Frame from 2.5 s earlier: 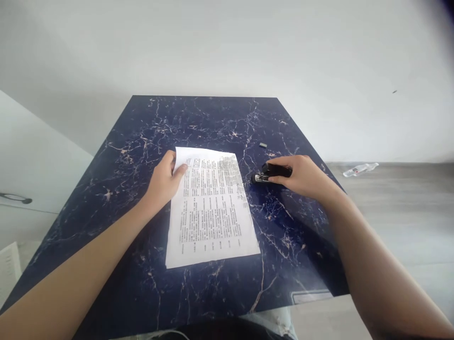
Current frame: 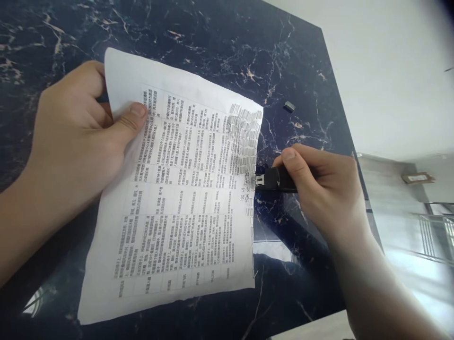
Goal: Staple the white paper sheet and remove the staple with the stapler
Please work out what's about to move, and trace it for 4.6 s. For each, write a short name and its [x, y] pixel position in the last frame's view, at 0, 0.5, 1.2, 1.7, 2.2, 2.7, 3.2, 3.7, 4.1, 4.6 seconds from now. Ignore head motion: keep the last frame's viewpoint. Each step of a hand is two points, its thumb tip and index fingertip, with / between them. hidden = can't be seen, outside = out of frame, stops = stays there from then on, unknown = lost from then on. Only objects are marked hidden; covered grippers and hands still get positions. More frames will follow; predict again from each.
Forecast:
white printed paper sheets: hidden [181, 189] [180, 189] [180, 194] [187, 201] [173, 199] [182, 191] [166, 223] [240, 212] [284, 205]
black stapler with orange tab: [282, 179] [278, 181] [274, 180] [267, 179] [255, 181] [286, 162] [281, 146] [111, 171] [227, 192] [282, 192]
right hand: [285, 150]/[278, 174] [280, 152]/[272, 175] [278, 153]/[271, 179] [273, 156]/[266, 175] [262, 158]/[259, 172] [284, 168]/[282, 163] [269, 165]/[274, 156] [57, 204]/[96, 159] [224, 233]/[221, 179] [278, 213]/[284, 170]

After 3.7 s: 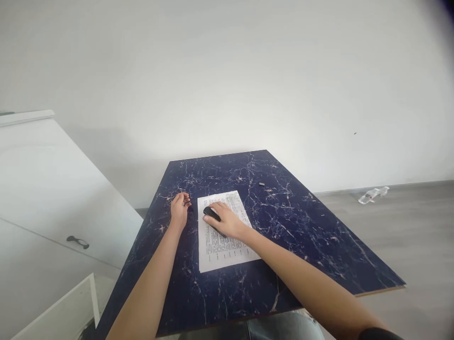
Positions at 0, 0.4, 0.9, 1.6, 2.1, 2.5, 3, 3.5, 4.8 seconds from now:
white printed paper sheets: [225, 230] [254, 233] [280, 229] [276, 224] [278, 226] [268, 226] [199, 235] [202, 236] [245, 227]
black stapler with orange tab: [212, 214] [243, 222] [271, 220] [269, 215] [265, 217] [265, 217] [189, 229] [192, 229] [234, 216]
left hand: [184, 194]/[185, 196] [186, 193]/[186, 195] [194, 194]/[188, 201] [202, 207]/[191, 211] [206, 206]/[196, 210] [201, 199]/[192, 205] [129, 219]/[137, 218] [132, 214]/[141, 216] [216, 194]/[221, 200]
right hand: [208, 219]/[209, 212] [247, 239]/[239, 217] [274, 231]/[266, 209] [272, 226]/[265, 207] [272, 201]/[267, 188] [251, 202]/[251, 188] [187, 212]/[193, 197] [193, 224]/[188, 213] [241, 200]/[236, 207]

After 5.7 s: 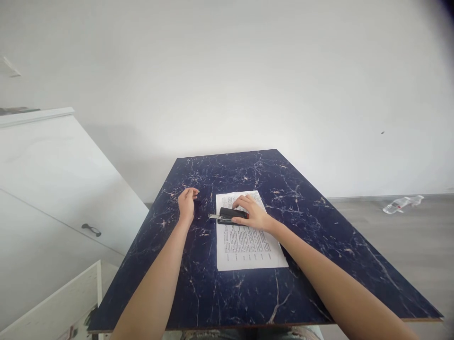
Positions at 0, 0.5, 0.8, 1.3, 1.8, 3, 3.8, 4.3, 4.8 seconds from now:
black stapler with orange tab: [233, 216] [237, 203] [236, 201] [234, 203] [240, 210] [239, 216] [234, 218] stops
left hand: [194, 187]/[198, 191] [208, 188]/[213, 190] [223, 194]/[224, 194] [225, 197]/[225, 197] [214, 191]/[212, 187] [195, 198]/[199, 193] [208, 197]/[207, 197] [214, 203]/[213, 203] [220, 218]/[217, 216]
right hand: [233, 218]/[234, 211] [240, 210]/[238, 205] [248, 204]/[235, 203] [243, 205]/[231, 205] [241, 214]/[238, 208] [274, 190]/[269, 189] [232, 226]/[226, 208] [234, 225]/[229, 214] [234, 225]/[229, 215]

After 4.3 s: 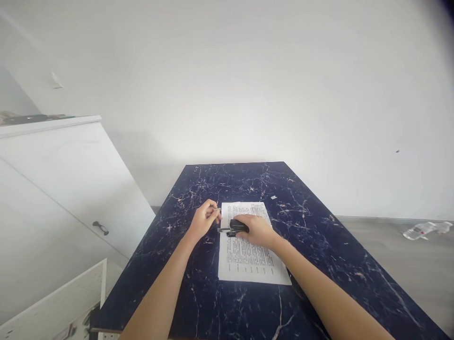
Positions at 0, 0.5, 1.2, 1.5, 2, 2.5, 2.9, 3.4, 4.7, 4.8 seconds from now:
black stapler with orange tab: [239, 228] [239, 228] [239, 229] [240, 226] [240, 226] [240, 225] [239, 226] [240, 226] [244, 221] [257, 213]
left hand: [220, 211]/[218, 211] [225, 227]/[222, 224] [226, 232]/[228, 225] [225, 233]/[230, 229] [226, 233]/[229, 229] [226, 234]/[229, 230] [227, 233]/[229, 230] [215, 231]/[225, 226] [227, 214]/[223, 215] [225, 214]/[223, 216]
right hand: [238, 235]/[233, 223] [238, 235]/[234, 224] [238, 235]/[235, 225] [239, 234]/[235, 225] [239, 234]/[235, 225] [239, 234]/[235, 223] [239, 234]/[235, 224] [242, 238]/[237, 225] [242, 223]/[240, 216] [254, 216]/[251, 210]

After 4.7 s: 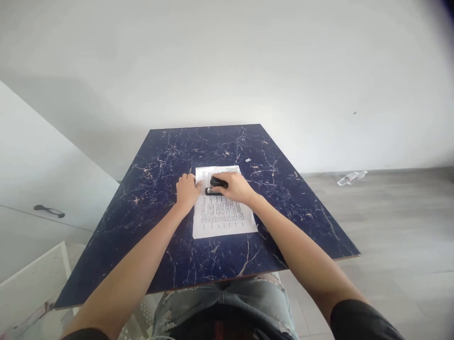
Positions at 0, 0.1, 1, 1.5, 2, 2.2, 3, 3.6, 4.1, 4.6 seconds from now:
white printed paper sheets: [221, 201] [218, 200] [213, 188] stops
black stapler with orange tab: [218, 185] [230, 177] [252, 178] [246, 181] [245, 181] [250, 183] [251, 185] [249, 185] [247, 184] [243, 184]
left hand: [199, 181]/[195, 181] [197, 181]/[196, 182] [193, 174]/[192, 174] stops
right hand: [215, 187]/[212, 180] [226, 179]/[223, 174] [248, 159]/[252, 175] [240, 167]/[241, 180] [242, 163]/[242, 178] [251, 157]/[247, 174] [250, 160]/[249, 174] [250, 160]/[249, 171] [242, 160]/[244, 177] [238, 167]/[241, 181]

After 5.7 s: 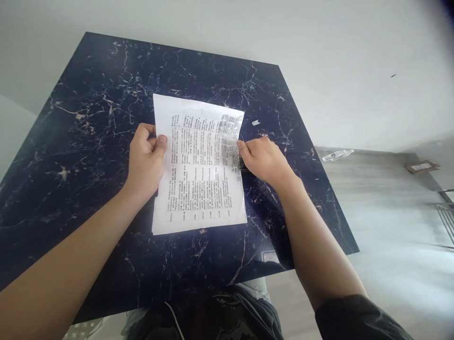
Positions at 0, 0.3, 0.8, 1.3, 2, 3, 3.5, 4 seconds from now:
white printed paper sheets: [199, 164] [200, 164] [199, 165] [199, 169] [209, 179] [245, 183] [264, 184] [227, 185]
black stapler with orange tab: [243, 163] [242, 164] hidden hidden [260, 157] [242, 194] [266, 192] [230, 192]
left hand: [167, 136]/[163, 137] [167, 136]/[163, 137] [168, 136]/[163, 137] [168, 137]/[164, 137] [167, 143]/[161, 137] [151, 133]/[158, 143] [51, 91]/[59, 134] outside/[3, 142]
right hand: [237, 142]/[250, 162] [237, 143]/[247, 162] [238, 145]/[239, 148] [238, 144]/[239, 152] [277, 126]/[265, 143] [238, 169]/[233, 171] [260, 140]/[258, 124] [194, 145]/[197, 121]

